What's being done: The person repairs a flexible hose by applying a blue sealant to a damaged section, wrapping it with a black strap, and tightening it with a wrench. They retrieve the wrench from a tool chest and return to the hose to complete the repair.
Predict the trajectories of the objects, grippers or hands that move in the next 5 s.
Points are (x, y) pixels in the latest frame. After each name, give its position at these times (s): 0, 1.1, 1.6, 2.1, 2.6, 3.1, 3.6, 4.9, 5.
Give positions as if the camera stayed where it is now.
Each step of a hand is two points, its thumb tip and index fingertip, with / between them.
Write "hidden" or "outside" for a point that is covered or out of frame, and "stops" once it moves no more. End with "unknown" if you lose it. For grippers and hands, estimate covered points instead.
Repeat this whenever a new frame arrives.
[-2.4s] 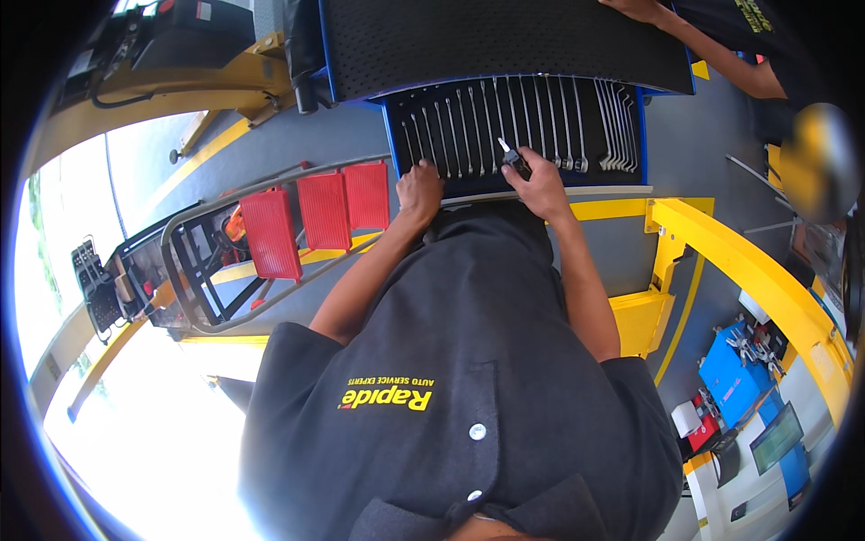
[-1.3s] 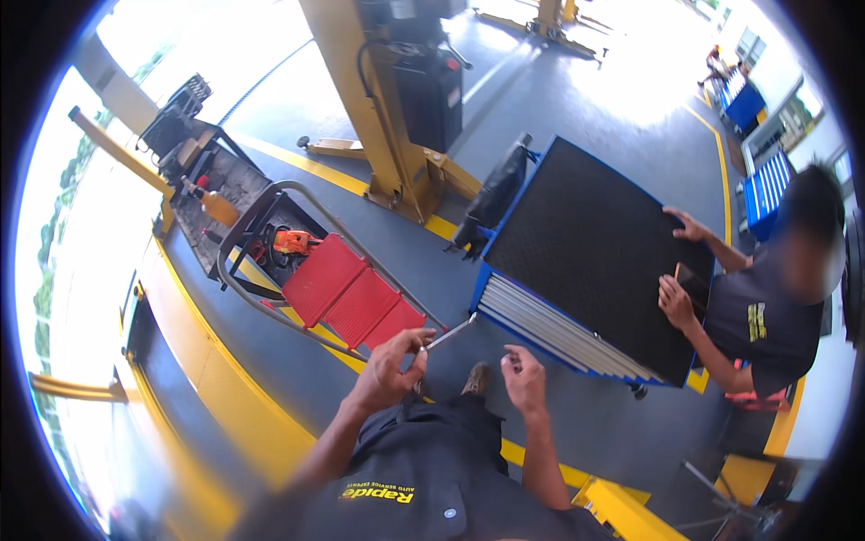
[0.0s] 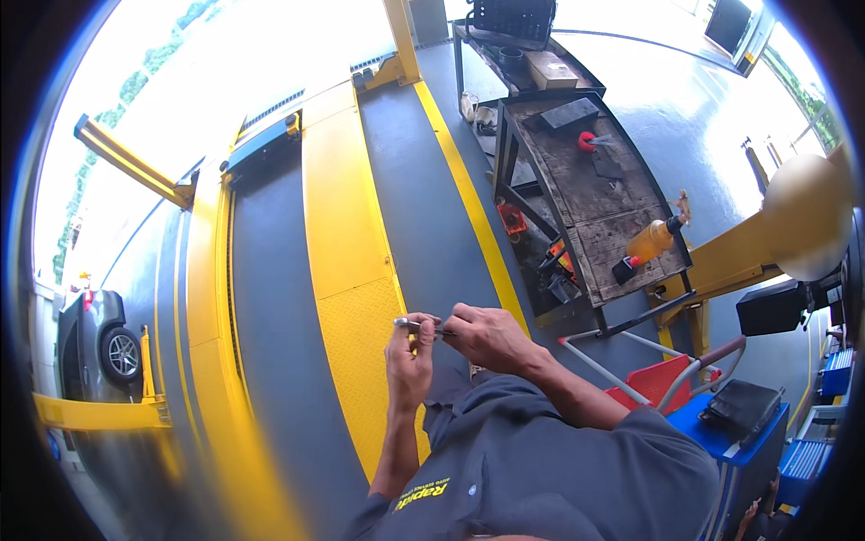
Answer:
silver combination wrench: (422, 326) (479, 13) outside outside outside outside outside outside outside
left hand: (431, 328)/(434, 329) (421, 34)/(425, 37) outside outside outside outside outside outside outside
right hand: (451, 345)/(459, 337) (482, 8)/(482, 13) outside outside outside outside outside (531, 50)/(535, 53) (527, 50)/(529, 53)

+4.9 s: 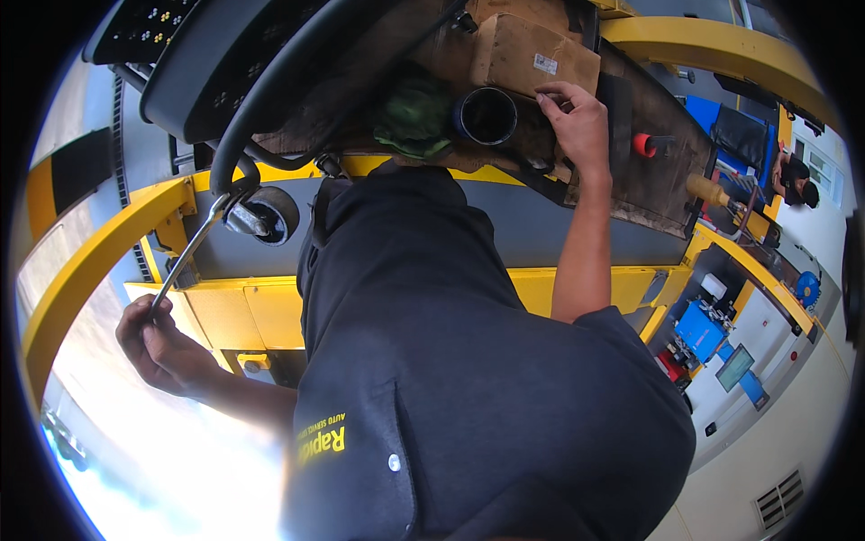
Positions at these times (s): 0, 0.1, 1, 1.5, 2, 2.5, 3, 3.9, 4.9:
silver combination wrench: (186, 253) (184, 252) (191, 243) stops
black strip with blue-coated tip: hidden hidden (496, 94) (503, 103) (500, 103) (488, 115) (491, 103) (506, 112) (504, 114)
right hand: (541, 97)/(541, 90) (527, 101)/(526, 95) (506, 104)/(503, 100) (512, 103)/(512, 96) (507, 106)/(505, 97) (499, 120)/(491, 109) (504, 109)/(501, 106) (512, 111)/(515, 101) (518, 112)/(516, 103)

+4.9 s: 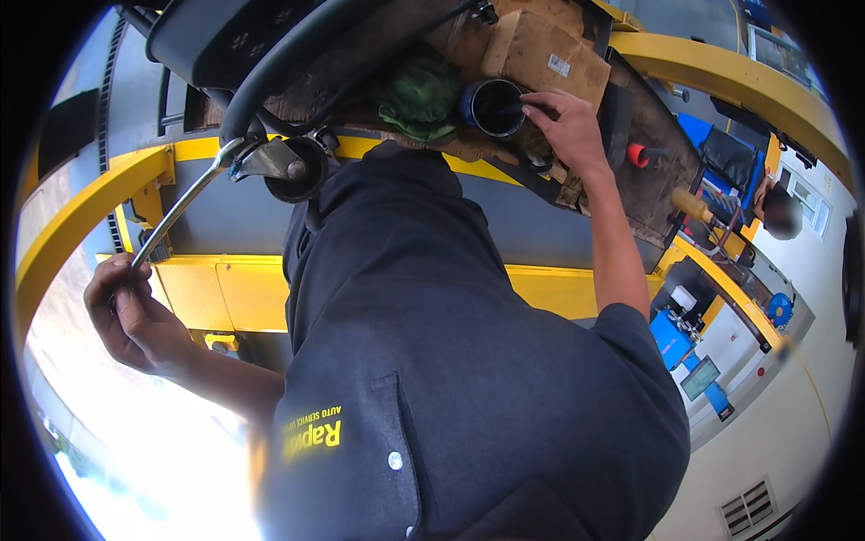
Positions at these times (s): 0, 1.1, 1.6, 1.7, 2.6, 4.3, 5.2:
silver combination wrench: (180, 207) (193, 199) (231, 188) (236, 183) (243, 173) (176, 69) (219, 76)
black strip with blue-coated tip: (516, 108) (409, 100) (378, 83) (394, 70) (366, 39) (521, 55) (503, 31)
left hand: (120, 292)/(117, 261) (141, 272)/(142, 241) (186, 252)/(185, 230) (193, 246)/(192, 224) (196, 236)/(196, 221) unknown
right hand: (531, 108)/(529, 98) (530, 86)/(552, 56) (516, 58)/outside (533, 45)/outside (480, 36)/outside (596, 63)/(603, 34) (583, 34)/(588, 7)

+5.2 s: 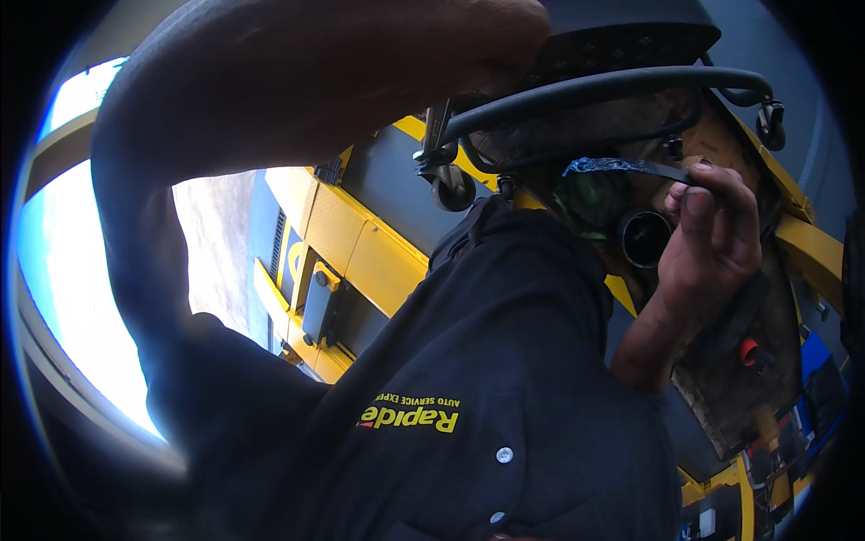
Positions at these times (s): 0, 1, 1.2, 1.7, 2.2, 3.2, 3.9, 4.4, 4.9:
silver combination wrench: (438, 119) (326, 149) (322, 140) (320, 136) (330, 133) (337, 137) (349, 145) stops
black strip with blue-coated tip: (630, 166) (490, 179) (484, 178) (481, 181) (480, 171) (500, 157) (503, 157) (492, 157) (494, 156)
left hand: (384, 69)/(429, 77) (283, 145)/(280, 121) (287, 130)/(285, 106) (292, 125)/(286, 105) (281, 136)/(284, 109) (279, 134)/(280, 114) (277, 146)/(278, 123) (280, 150)/(282, 131) (287, 154)/(286, 138)
right hand: (688, 189)/(701, 165) (522, 215)/(530, 207) (511, 223)/(516, 220) (506, 225)/(504, 227) (519, 196)/(519, 189) (557, 174)/(564, 157) (554, 172)/(558, 161) (551, 171)/(556, 160) (548, 166)/(551, 147)

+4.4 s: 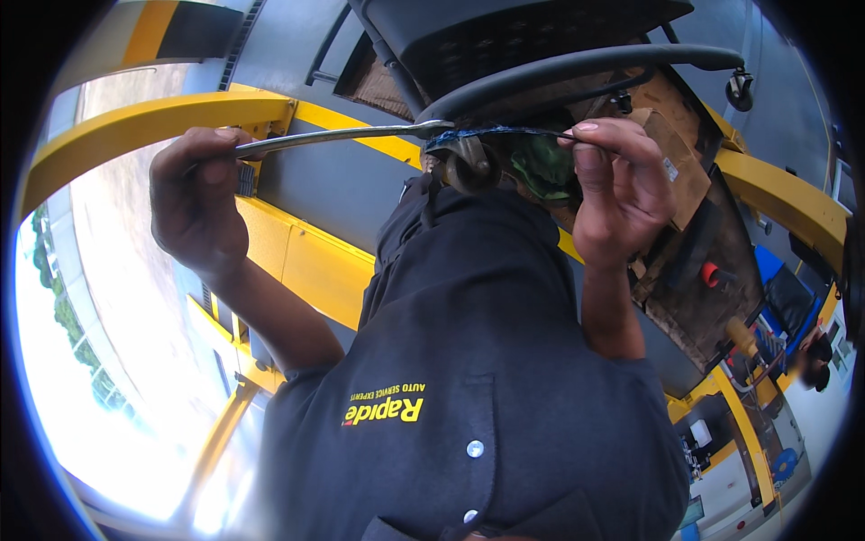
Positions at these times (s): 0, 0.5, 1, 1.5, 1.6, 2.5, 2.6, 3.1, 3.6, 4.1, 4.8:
silver combination wrench: (324, 135) (314, 142) (323, 142) (322, 145) (321, 145) (353, 92) (358, 91) (342, 103) (332, 116) (316, 134) (266, 157)
black strip with blue-coated tip: (506, 130) (495, 129) (497, 124) (496, 128) (496, 130) (530, 128) (529, 129) (522, 126) (531, 127) (555, 128) (533, 142)
left hand: (217, 157)/(216, 130) (227, 161)/(224, 137) (236, 164)/(232, 141) (239, 167)/(233, 146) (239, 167)/(233, 146) (244, 124)/(250, 91) (247, 121)/(255, 88) (247, 128)/(250, 98) (248, 126)/(246, 105) (241, 145)/(229, 123) (190, 181)/(184, 149)
right hand: (575, 142)/(586, 130) (564, 136)/(567, 115) (567, 135)/(560, 114) (566, 141)/(561, 123) (566, 142)/(561, 124) (600, 148)/(601, 121) (594, 146)/(593, 119) (583, 142)/(576, 118) (583, 143)/(570, 123) (598, 162)/(597, 144) (582, 172)/(588, 161)

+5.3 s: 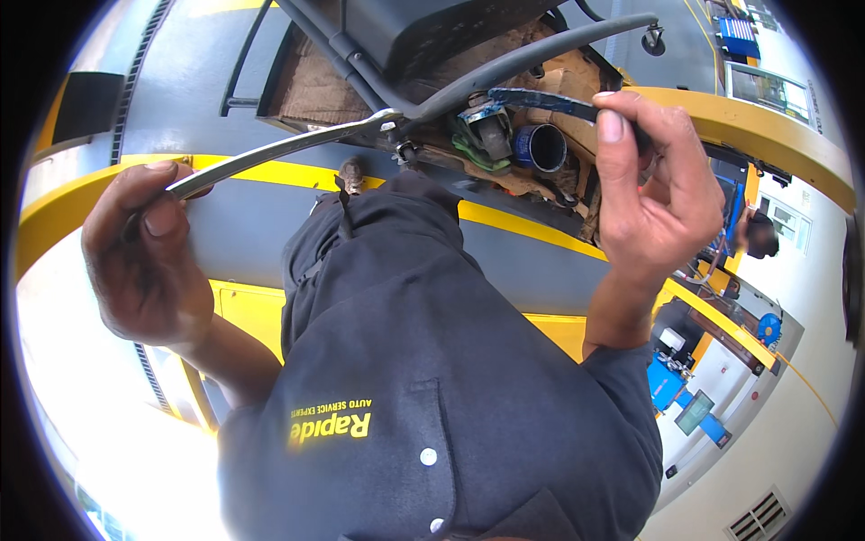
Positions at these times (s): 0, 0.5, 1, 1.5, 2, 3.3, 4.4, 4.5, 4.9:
silver combination wrench: (270, 151) (258, 166) (292, 188) (399, 188) (460, 131) (550, 111) stops
black strip with blue-coated tip: (557, 103) (533, 99) (523, 100) (554, 105) (626, 126) (587, 87) (466, 117) (462, 118) (441, 128)
left hand: (165, 209)/(150, 165) (158, 219)/(146, 183) (183, 229)/(183, 189) (362, 187)/(363, 180) (456, 149)/(450, 141) (484, 131)/(433, 138) (480, 153)/(456, 136) (478, 153)/(456, 137) (480, 156)/(463, 141)
right hand: (606, 115)/(611, 106) (593, 105)/(594, 96) (579, 108)/(578, 92) (581, 121)/(573, 107) (641, 143)/(636, 132) (615, 100)/(610, 85) (512, 119)/(494, 104) (509, 121)/(490, 107) (484, 127)/(467, 120)

